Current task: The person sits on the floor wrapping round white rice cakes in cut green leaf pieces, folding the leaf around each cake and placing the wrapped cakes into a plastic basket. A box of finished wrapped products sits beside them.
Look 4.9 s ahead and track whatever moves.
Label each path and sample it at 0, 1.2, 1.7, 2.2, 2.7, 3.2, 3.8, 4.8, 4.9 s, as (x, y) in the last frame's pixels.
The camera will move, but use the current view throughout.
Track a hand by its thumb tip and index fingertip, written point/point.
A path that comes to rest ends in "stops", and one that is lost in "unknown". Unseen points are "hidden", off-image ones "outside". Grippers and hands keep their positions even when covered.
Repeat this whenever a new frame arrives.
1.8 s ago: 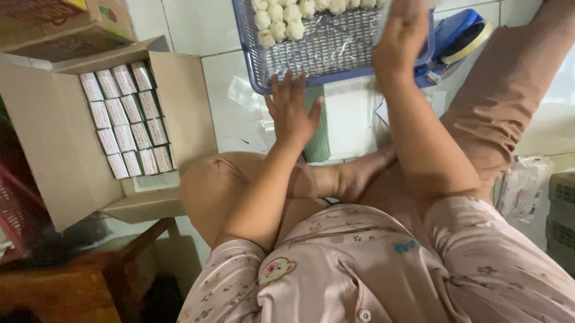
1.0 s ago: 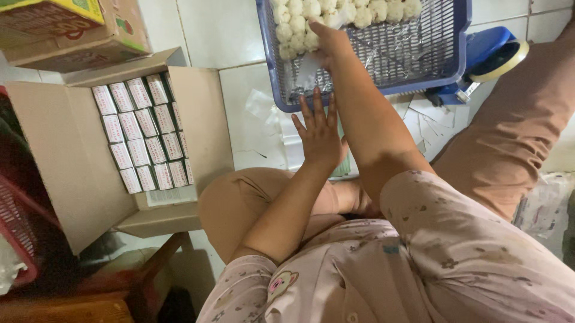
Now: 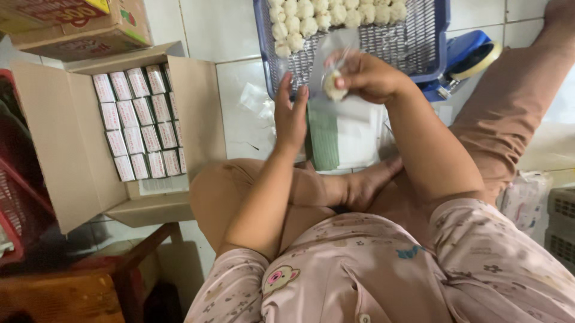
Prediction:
round white rice cake: (335, 85) (339, 127) (342, 128) (347, 139) (339, 135) (348, 142) (336, 137) (344, 123) (338, 120)
thin translucent plastic sheet: (340, 74) (345, 142) (344, 138) (346, 131) (333, 130) (338, 133) (331, 136) (343, 120) (338, 119)
green leaf piece: (323, 135) (323, 135) (323, 135) (323, 135) (323, 135) (323, 135) (323, 135) (334, 141) (334, 143)
left hand: (303, 89)/(291, 75) (332, 114)/(340, 104) (338, 138)/(346, 104) (329, 133)/(352, 122) (348, 137)/(347, 126) (344, 134)/(345, 124) (325, 126)/(332, 119) (309, 116)/(304, 108) (309, 115)/(302, 105)
right hand: (338, 85)/(327, 65) (335, 146)/(341, 112) (368, 168)/(371, 161) (366, 119)/(371, 116) (355, 131)/(360, 91) (352, 129)/(351, 126) (352, 151)/(346, 142) (349, 126)/(350, 115) (345, 122)/(344, 112)

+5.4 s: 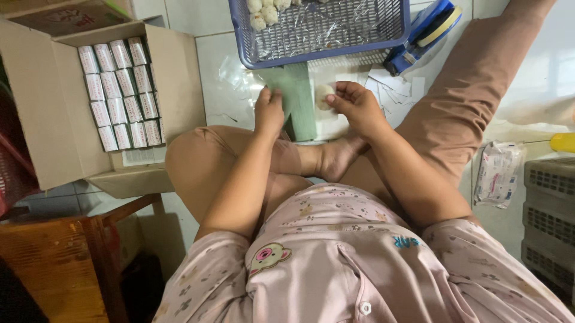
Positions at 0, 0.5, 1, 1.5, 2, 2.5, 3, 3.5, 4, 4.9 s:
round white rice cake: (324, 96) (311, 93) (309, 98) (311, 110) hidden hidden hidden hidden hidden hidden
thin translucent plastic sheet: (324, 93) (310, 92) (308, 95) (308, 98) hidden hidden hidden hidden hidden hidden
green leaf piece: (296, 99) (310, 105) (304, 110) (305, 126) (319, 103) (318, 110) (318, 113) (305, 110) (318, 106) (321, 107)
left hand: (277, 90)/(278, 83) (306, 94)/(313, 89) (308, 99)/(312, 93) (308, 102)/(314, 98) (307, 103)/(319, 101) (320, 112)/(324, 108) (325, 117)/(328, 110) (305, 106)/(313, 99) (307, 115)/(313, 97) (270, 90)/(242, 84)
right hand: (330, 98)/(329, 88) (317, 99)/(320, 87) (318, 100)/(323, 85) (325, 129)/(302, 121) (323, 112)/(331, 102) (332, 110)/(330, 104) (329, 110)/(325, 80) (329, 125)/(314, 112) (330, 118)/(331, 102) (331, 110)/(328, 103)

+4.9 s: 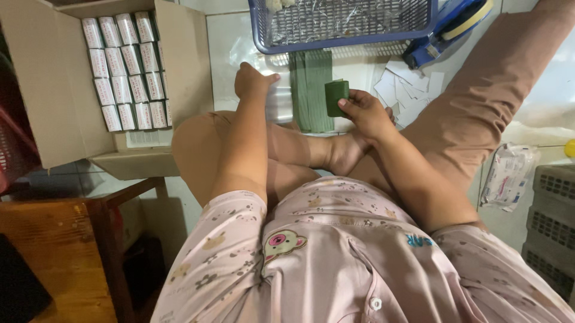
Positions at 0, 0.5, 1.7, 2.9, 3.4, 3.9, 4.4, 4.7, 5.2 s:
green leaf piece: (337, 99) (330, 100) (350, 91) (338, 98) (334, 100) (325, 102) (298, 89) (302, 92) (310, 89)
clear glossy plastic wrapper: (279, 92) (282, 89) (317, 117) (339, 102) (337, 102) (336, 101) (326, 80) stops
left hand: (279, 76)/(251, 69) (265, 82)/(259, 63) (304, 100)/(315, 97) (330, 100)/(328, 85) (330, 104)/(329, 86) (327, 109)/(324, 89) (300, 94)/(279, 74) (304, 96)/(283, 76) (312, 95)/(291, 73)
right hand: (342, 101)/(339, 94) (337, 101)/(333, 98) (364, 90)/(348, 88) (344, 101)/(338, 88) (344, 101)/(336, 93) (335, 101)/(330, 94) (375, 99)/(384, 85) (374, 99)/(383, 86) (372, 92)/(382, 81)

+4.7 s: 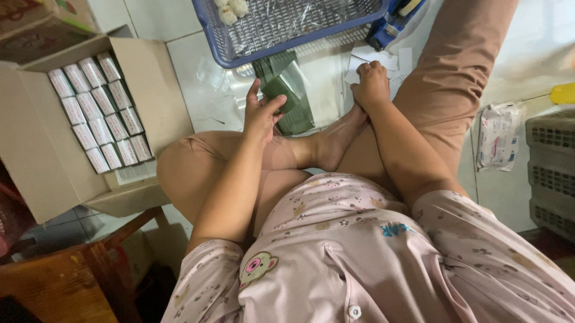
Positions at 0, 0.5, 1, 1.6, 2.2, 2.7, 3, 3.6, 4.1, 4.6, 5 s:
green leaf piece: (279, 94) (286, 90) (290, 91) (296, 90) (299, 88) (296, 89) (295, 91) (279, 77) stops
clear glossy plastic wrapper: (290, 84) (296, 80) (298, 83) (304, 82) (305, 82) (302, 85) (300, 87) (286, 65) stops
white paper label with red print: hidden (355, 72) (325, 82) (312, 82) (302, 88) (297, 90) (295, 91) (277, 79) (273, 78) stops
left hand: (281, 99)/(258, 82) (289, 95)/(265, 78) (290, 95)/(266, 75) (296, 96)/(273, 70) (298, 94)/(271, 67) (298, 94)/(272, 66) (299, 95)/(273, 69) (278, 83)/(256, 67) stops
right hand: (353, 86)/(358, 71) (348, 79)/(357, 67) (327, 79)/(326, 73) (317, 79)/(320, 76) (314, 85)/(314, 78) (309, 90)/(308, 85) (308, 93)/(308, 87) (302, 115)/(303, 114) (295, 109)/(299, 115) (313, 101)/(314, 79) (296, 108)/(297, 104)

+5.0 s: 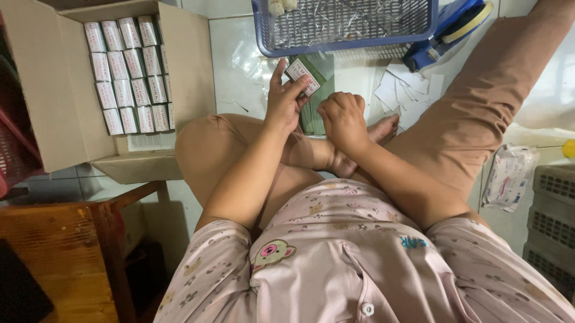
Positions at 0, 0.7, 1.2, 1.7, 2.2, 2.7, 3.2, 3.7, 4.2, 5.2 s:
green leaf piece: (305, 76) (305, 75) (307, 77) (320, 95) (325, 96) (321, 98) (320, 98) (322, 106) (323, 107) (323, 101)
clear glossy plastic wrapper: (314, 66) (314, 66) (315, 66) (320, 91) (326, 93) (321, 96) (320, 98) (322, 106) (323, 107) (323, 101)
white paper label with red print: (302, 77) (303, 76) (303, 79) (319, 99) (325, 100) (318, 104) (318, 105) (320, 112) (324, 109) hidden
left hand: (305, 79)/(283, 61) (304, 80)/(285, 61) (306, 81)/(292, 57) (322, 100)/(318, 83) (326, 97)/(323, 84) (325, 97)/(320, 86) (323, 100)/(319, 91) (320, 99)/(321, 94) (319, 99)/(322, 94) (329, 108)/(327, 97)
right hand: (320, 111)/(322, 107) (317, 114)/(319, 112) (366, 103)/(390, 68) (332, 97)/(330, 85) (334, 104)/(348, 70) (335, 101)/(344, 72) (331, 98)/(329, 91) (331, 102)/(329, 94) (337, 129)/(325, 116) (332, 122)/(336, 90)

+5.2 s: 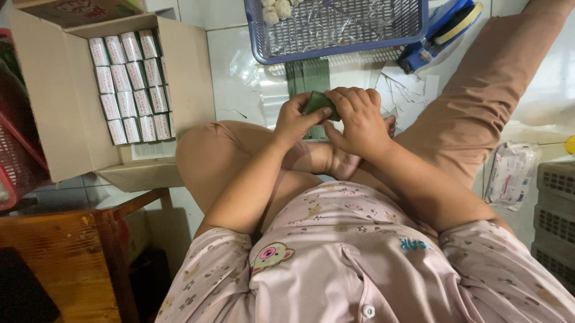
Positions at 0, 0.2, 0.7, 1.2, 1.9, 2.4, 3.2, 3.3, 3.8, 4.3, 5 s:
green leaf piece: (320, 105) (319, 105) (317, 105) (316, 105) (318, 103) (323, 105) (326, 96) (326, 97) (326, 107) (338, 107) (319, 117)
clear glossy plastic wrapper: (320, 105) (319, 105) (317, 105) (316, 105) (318, 103) (323, 105) (326, 96) (326, 97) (326, 107) (338, 107) (319, 117)
white paper label with red print: hidden hidden hidden hidden hidden hidden (327, 89) (327, 90) (332, 97) (338, 105) (317, 117)
left hand: (326, 111)/(324, 101) (327, 111)/(325, 100) (317, 110)/(314, 97) (317, 110)/(313, 99) (320, 107)/(315, 95) (323, 110)/(319, 96) (322, 111)/(321, 98) (321, 110)/(320, 98) (327, 113)/(321, 92) (328, 125)/(325, 97) (319, 133)/(327, 97)
right hand: (329, 125)/(332, 94) (326, 122)/(325, 92) (422, 59)/(437, 54) (437, 44)/(436, 46) (364, 76)/(372, 66) (335, 101)/(344, 71) (335, 101)/(345, 78) (336, 103)/(344, 83) (338, 113)/(342, 81) (349, 125)/(351, 89) (345, 134)/(348, 84)

